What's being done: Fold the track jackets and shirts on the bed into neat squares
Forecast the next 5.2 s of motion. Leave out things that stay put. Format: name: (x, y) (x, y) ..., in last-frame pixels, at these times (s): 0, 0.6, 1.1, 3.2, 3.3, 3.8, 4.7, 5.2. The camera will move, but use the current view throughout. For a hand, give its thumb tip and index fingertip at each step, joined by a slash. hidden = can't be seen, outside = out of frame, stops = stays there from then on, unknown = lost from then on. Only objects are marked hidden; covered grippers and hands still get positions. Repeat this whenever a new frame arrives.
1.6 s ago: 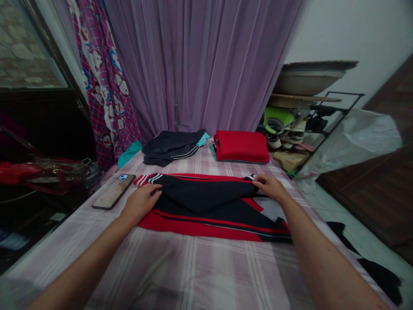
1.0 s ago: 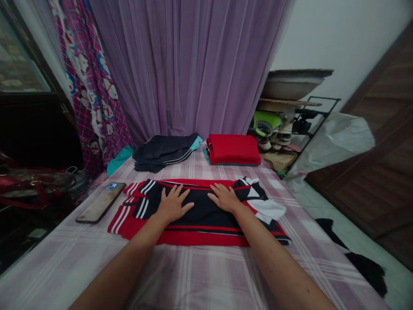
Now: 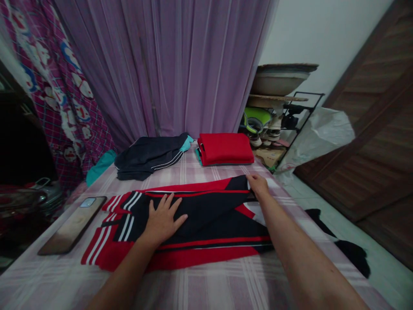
red and navy track jacket: (190, 222) (191, 222) (192, 223) (198, 225) (203, 224) (215, 219) (210, 217) (175, 215)
left hand: (185, 215)/(181, 199) (186, 215)/(182, 199) (184, 212)/(180, 198) (127, 205)/(126, 202) (149, 194)/(151, 188) unknown
right hand: (249, 174)/(247, 177) (226, 191)/(225, 185) (204, 206)/(204, 195) (237, 202)/(232, 196) (238, 201)/(233, 195) (244, 200)/(238, 194) (246, 195)/(242, 191) (197, 172)/(197, 157)

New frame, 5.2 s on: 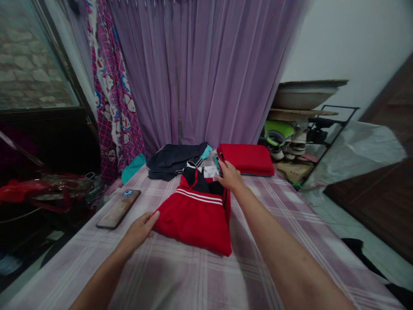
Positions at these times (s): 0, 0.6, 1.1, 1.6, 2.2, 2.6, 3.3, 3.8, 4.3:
red and navy track jacket: (196, 212) (202, 212) (203, 214) (206, 229) (202, 208) (204, 211) (202, 210) (202, 210) (214, 183)
left hand: (162, 212)/(160, 220) (175, 221)/(170, 215) (166, 246)/(178, 225) (160, 223)/(161, 222) (184, 189)/(179, 176) (200, 193)/(198, 187) (175, 203)/(172, 196) (178, 201)/(175, 202) (195, 172)/(191, 169)
right hand: (217, 176)/(218, 163) (231, 241)/(228, 219) (241, 247)/(228, 231) (254, 236)/(243, 228) (223, 190)/(224, 181) (209, 198)/(212, 190) (230, 209)/(233, 203) (230, 211)/(231, 210) (242, 179)/(239, 178)

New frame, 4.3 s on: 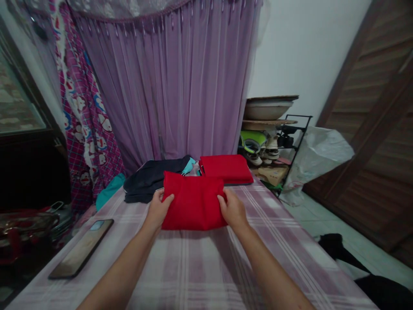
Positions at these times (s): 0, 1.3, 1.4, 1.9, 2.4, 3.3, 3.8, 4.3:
red and navy track jacket: (194, 201) (225, 162) stops
navy and turquoise track jacket: (154, 177) (154, 177) (154, 177) (158, 177) (166, 199) (172, 211) (191, 211) (181, 219)
left hand: (173, 193)/(170, 189) (163, 208)/(166, 203) (161, 207)/(163, 201) (147, 195)/(147, 196) (186, 227)/(186, 233) (145, 245)/(154, 222) (159, 231)/(163, 220) (160, 227)/(154, 235)
right hand: (220, 195)/(218, 193) (218, 199)/(217, 193) (219, 214)/(218, 208) (220, 221)/(218, 218) (209, 240)/(206, 221) (206, 255)/(192, 254) (271, 257)/(250, 231) unknown

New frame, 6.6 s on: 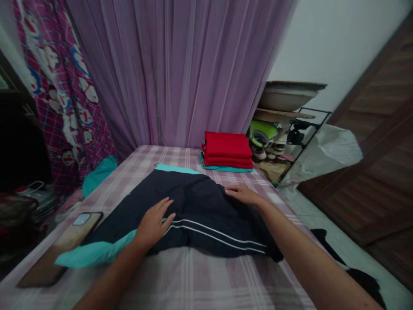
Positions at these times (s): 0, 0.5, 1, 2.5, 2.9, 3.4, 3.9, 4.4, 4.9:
navy and turquoise track jacket: (187, 211) (187, 217) (194, 213) (192, 207) (196, 219) (195, 223) (196, 236) (191, 224) (192, 222)
left hand: (173, 215)/(173, 203) (135, 253)/(140, 228) (108, 171)/(108, 174) (188, 190)/(185, 187) (178, 229)/(177, 216) (132, 243)/(134, 242) (145, 229)/(140, 226) (157, 191)/(153, 188) (168, 169)/(163, 162)
right hand: (224, 190)/(224, 191) (256, 251)/(248, 234) unknown

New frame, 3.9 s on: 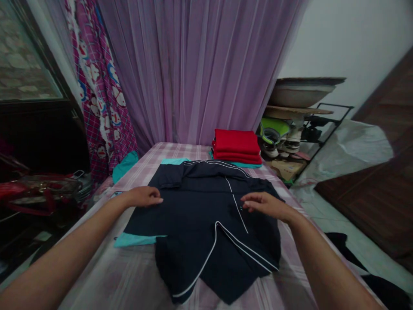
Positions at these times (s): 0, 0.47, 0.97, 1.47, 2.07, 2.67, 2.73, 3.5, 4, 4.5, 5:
navy and turquoise track jacket: (203, 214) (200, 207) (201, 207) (200, 208) (206, 212) (205, 212) (205, 211) (215, 210) (216, 210) (202, 219) (196, 216)
left hand: (163, 204)/(159, 203) (172, 179)/(169, 177) (181, 162)/(177, 155) (153, 190)/(147, 186) (146, 194)/(143, 196) (144, 197)/(142, 197) (145, 197)/(143, 197) (149, 199)/(146, 200) (150, 193)/(149, 197) unknown
right hand: (245, 207)/(239, 206) (243, 201)/(239, 201) (244, 201)/(239, 201) (255, 199)/(251, 195) (276, 207)/(278, 198) (264, 190)/(271, 195) (261, 191)/(270, 195) (273, 195)/(276, 192) (272, 192)/(278, 194) (272, 206)/(273, 200) (211, 178)/(209, 174)

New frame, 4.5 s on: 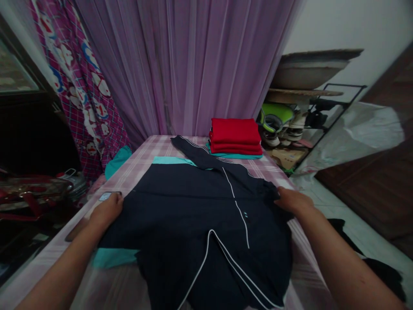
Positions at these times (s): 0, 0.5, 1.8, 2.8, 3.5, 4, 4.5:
navy and turquoise track jacket: (200, 214) (193, 212) (198, 212) (201, 201) (202, 213) (203, 216) (205, 192)
right hand: (273, 199)/(274, 193) (208, 172)/(206, 168) (246, 205)/(245, 194) (267, 198)/(266, 202) (287, 226)/(277, 218) (303, 244)/(287, 227) (263, 177)/(259, 174)

